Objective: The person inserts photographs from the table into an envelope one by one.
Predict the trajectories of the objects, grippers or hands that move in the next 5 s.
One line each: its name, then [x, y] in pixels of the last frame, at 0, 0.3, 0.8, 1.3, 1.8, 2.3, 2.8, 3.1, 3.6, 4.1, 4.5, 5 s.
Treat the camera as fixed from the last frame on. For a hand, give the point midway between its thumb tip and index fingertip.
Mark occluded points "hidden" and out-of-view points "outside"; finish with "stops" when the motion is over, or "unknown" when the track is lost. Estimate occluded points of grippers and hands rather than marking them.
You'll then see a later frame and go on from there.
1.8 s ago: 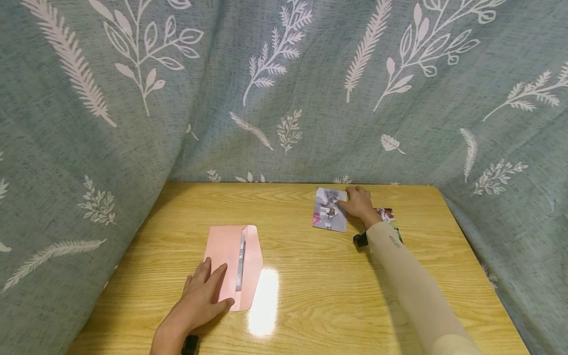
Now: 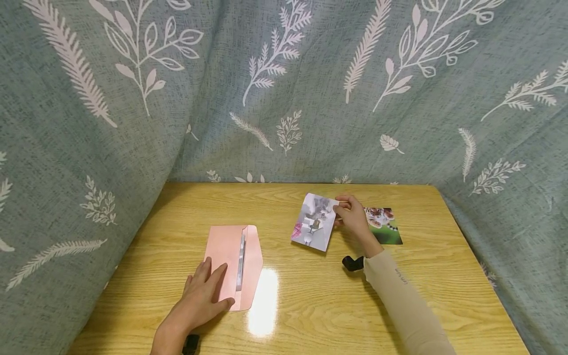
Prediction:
grey and pink photograph: [315, 222] [305, 228] [285, 236] [270, 239] [264, 249] [259, 257] [255, 259] [252, 260] [250, 262] stops
right hand: [327, 202] [317, 207] [298, 213] [282, 217] [274, 225] [267, 233] [260, 233] [256, 235] [249, 236] [246, 237] [247, 238] [253, 244]

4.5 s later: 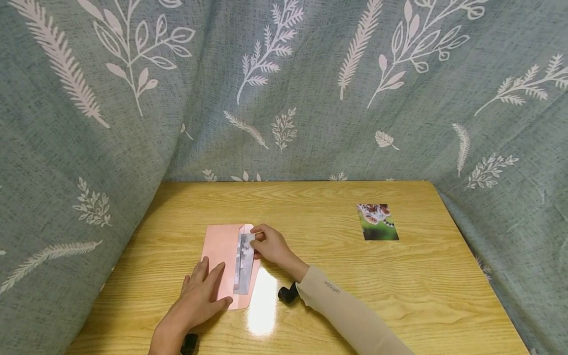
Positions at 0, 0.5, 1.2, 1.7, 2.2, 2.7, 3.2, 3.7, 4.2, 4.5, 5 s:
right hand: [244, 237] [250, 243] [248, 254] [245, 252] [242, 251] [238, 251] [235, 251] [232, 253] [233, 254] [238, 253] [260, 243]

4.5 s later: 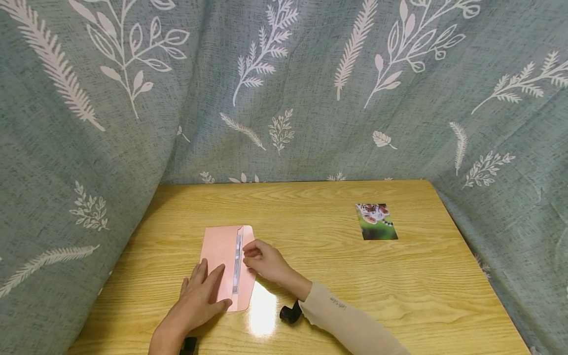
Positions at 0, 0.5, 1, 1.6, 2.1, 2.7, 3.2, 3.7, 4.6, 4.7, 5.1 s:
green tiger cub photograph: [376, 222] [376, 222] [376, 222] [376, 222] [375, 222] [376, 223] [375, 223] [374, 225] [343, 227] [339, 228] [324, 231]
right hand: [237, 255] [259, 245] [295, 231] [343, 210] [371, 203] [371, 208] [376, 206] [374, 205] [346, 208] [342, 208] [326, 210]

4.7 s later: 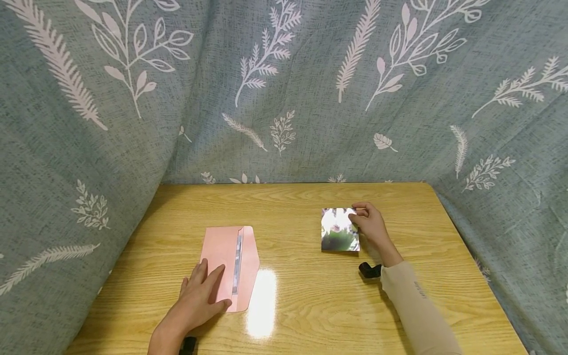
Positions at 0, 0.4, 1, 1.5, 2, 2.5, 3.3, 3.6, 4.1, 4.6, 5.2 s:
green tiger cub photograph: [340, 230] [324, 232] [297, 238] [277, 241] [265, 250] [260, 255] [260, 253] [258, 256] [254, 259] [251, 262] [250, 263]
right hand: [342, 210] [326, 211] [299, 216] [281, 220] [269, 227] [263, 232] [265, 231] [261, 234] [253, 237] [247, 240] [246, 241]

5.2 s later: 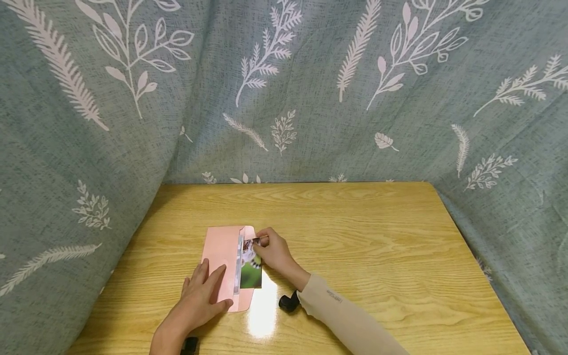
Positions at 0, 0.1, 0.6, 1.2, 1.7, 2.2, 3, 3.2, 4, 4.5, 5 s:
green tiger cub photograph: [251, 263] [251, 264] [252, 265] [252, 264] [250, 264] [248, 266] [244, 268] [243, 268] [241, 270] hidden hidden
right hand: [247, 241] [249, 242] [256, 252] [257, 252] [253, 252] [248, 253] [240, 256] [239, 256] [234, 260] stops

